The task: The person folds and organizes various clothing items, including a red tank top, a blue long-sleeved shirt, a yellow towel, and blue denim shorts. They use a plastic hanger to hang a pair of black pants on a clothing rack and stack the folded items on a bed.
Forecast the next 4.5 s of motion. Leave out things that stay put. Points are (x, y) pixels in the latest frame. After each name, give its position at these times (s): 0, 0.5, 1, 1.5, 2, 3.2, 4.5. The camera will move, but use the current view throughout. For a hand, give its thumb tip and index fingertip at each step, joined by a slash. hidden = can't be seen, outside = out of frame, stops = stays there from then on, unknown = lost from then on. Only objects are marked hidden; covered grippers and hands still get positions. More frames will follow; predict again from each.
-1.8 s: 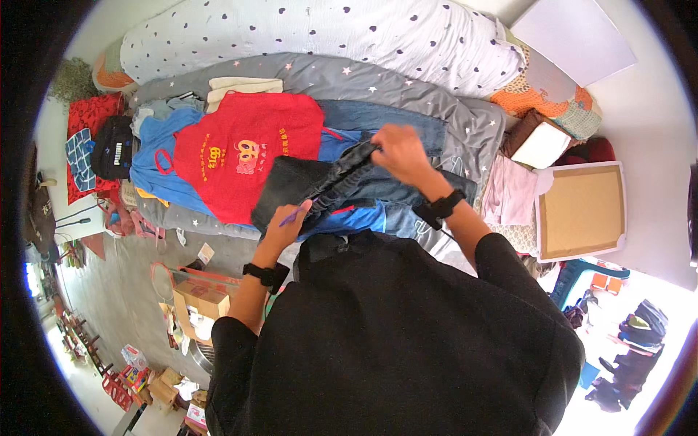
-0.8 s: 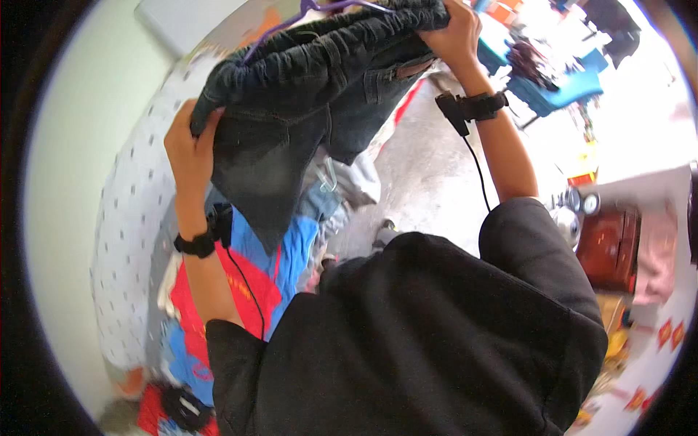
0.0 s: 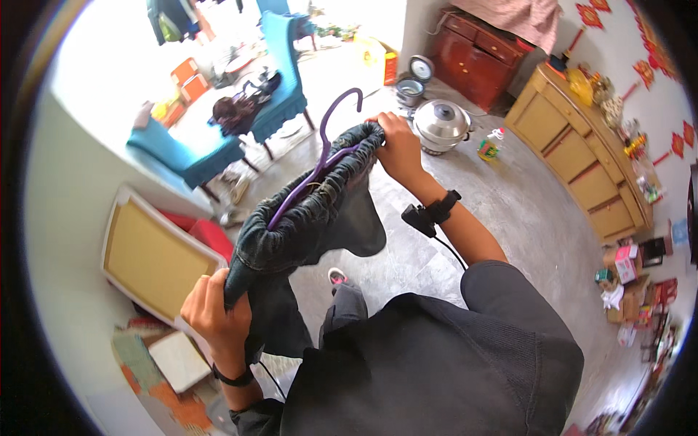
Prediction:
dark denim shorts: (311, 223) (325, 76) (342, 18) outside outside outside outside
purple plastic hanger: (323, 163) (347, 48) (350, 6) outside outside outside outside
left hand: (231, 277)/(223, 272) (268, 85)/(265, 77) (311, 21)/(308, 18) outside outside outside outside
right hand: (374, 136)/(374, 122) (390, 55)/(386, 43) (379, 8)/(377, 4) outside outside outside outside

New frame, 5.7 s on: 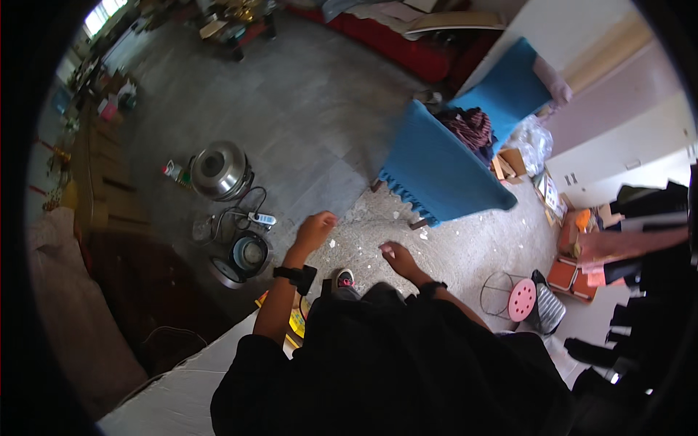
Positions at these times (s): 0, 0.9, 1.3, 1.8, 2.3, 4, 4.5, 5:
left hand: (334, 221)/(334, 218) (253, 106)/(253, 111) (262, 52)/(262, 54) (268, 20)/(267, 23) (283, 1)/(282, 3) outside outside outside
right hand: (383, 250)/(382, 244) (347, 69)/(346, 71) (350, 54)/(351, 58) (339, 20)/(340, 23) (332, 1)/(332, 3) (341, 1)/(340, 1) outside outside

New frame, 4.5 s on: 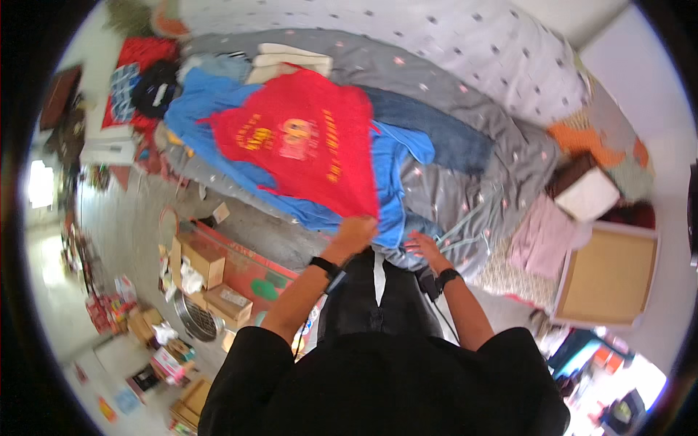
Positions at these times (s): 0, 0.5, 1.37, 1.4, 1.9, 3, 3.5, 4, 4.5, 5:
red printed apron: (300, 140) (332, 184) (368, 203) (368, 205) (379, 212) (393, 214) (400, 235) (435, 258) (503, 332) (509, 413)
left hand: (376, 228)/(371, 225) (390, 261)/(384, 256) (349, 220)/(342, 225) (346, 221)/(340, 227) (321, 211)/(318, 218) (315, 192)/(307, 185) (368, 209)/(369, 197) (364, 223)/(377, 213) (462, 304)/(478, 276) (527, 384)/(531, 383)
right hand: (415, 231)/(409, 234) (415, 225)/(413, 219) (452, 268)/(448, 263) (452, 267)/(447, 263) (474, 272)/(469, 266) (485, 242)/(486, 240) (428, 208)/(433, 178) (448, 215)/(446, 198) (518, 326)/(526, 328) (510, 404)/(511, 407)

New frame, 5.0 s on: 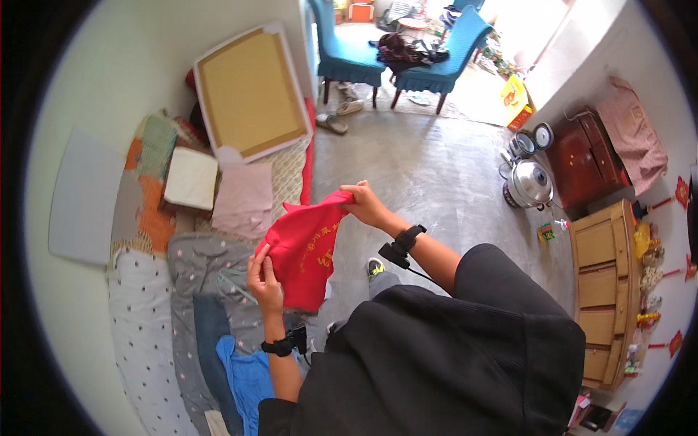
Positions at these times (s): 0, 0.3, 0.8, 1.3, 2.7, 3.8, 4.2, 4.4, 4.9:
red printed apron: (305, 249) (374, 175) (430, 132) (403, 102) (427, 25) (400, 42) (400, 42) hidden hidden
left hand: (268, 255)/(269, 244) (337, 160)/(340, 145) (402, 110)/(411, 100) (382, 62)/(388, 51) (407, 17)/(408, 11) (405, 38)/(402, 35) (377, 65)/(372, 68) (394, 115)/(390, 120) (410, 191)/(406, 194)
right hand: (341, 201)/(344, 196) (406, 150)/(409, 146) (464, 135)/(466, 129) (433, 120)/(433, 121) (447, 14)/(452, 14) (409, 57)/(410, 61) (381, 77)/(383, 79) (376, 99)/(375, 99) (361, 153)/(360, 153)

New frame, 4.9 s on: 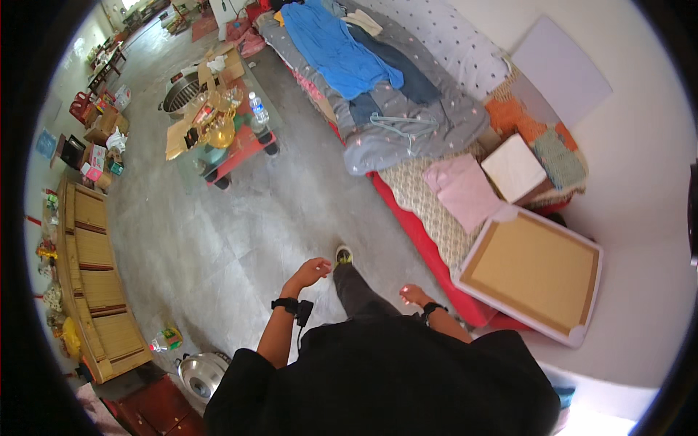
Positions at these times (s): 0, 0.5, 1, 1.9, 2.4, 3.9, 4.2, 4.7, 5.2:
blue garment: (336, 52) (336, 52) (336, 52) (340, 54) (358, 36) (346, 17) (341, 34) (343, 54) (341, 44)
left hand: (326, 265)/(328, 262) (293, 151)/(295, 153) (341, 107)/(340, 111) (338, 89)/(330, 94) (359, 67)/(354, 70) (307, 6)/(310, 12) (315, 35)/(316, 43) (345, 70)/(341, 77) (345, 60)/(340, 67)
right hand: (398, 293)/(399, 295) (362, 166)/(364, 173) (373, 130)/(372, 130) (393, 79)/(395, 81) (424, 72)/(432, 76) outside (375, 30)/(376, 32) (378, 76)/(387, 84) (385, 61)/(384, 65)

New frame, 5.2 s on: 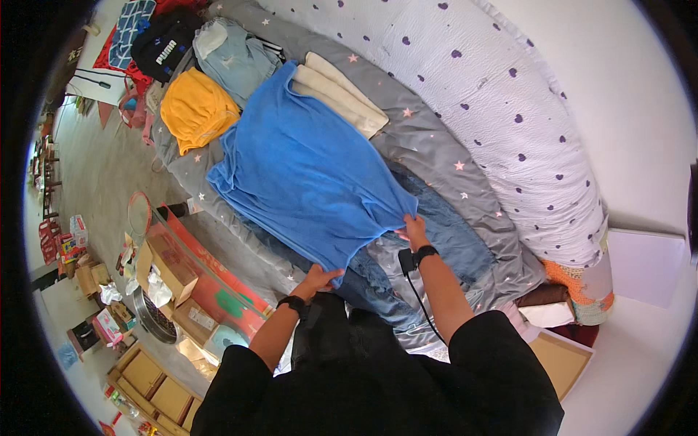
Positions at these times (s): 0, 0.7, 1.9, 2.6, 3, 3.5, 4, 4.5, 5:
blue garment: (305, 174) (362, 197) (334, 179) (455, 356) (505, 355) (505, 332) stops
left hand: (342, 269)/(335, 268) (301, 254)/(305, 247) (299, 227)/(295, 228) (463, 374)/(469, 362) (521, 375)/(519, 373) (466, 358)/(461, 358) (391, 382)/(392, 381) (338, 354)/(343, 351) (368, 305)/(370, 308)
right hand: (405, 213)/(404, 214) (468, 201)/(467, 203) (388, 185)/(382, 182) (451, 418)/(456, 408) (480, 402)/(484, 397) (470, 382)/(468, 380) (452, 368)/(449, 368) (405, 354)/(403, 351) (435, 321)/(441, 314)

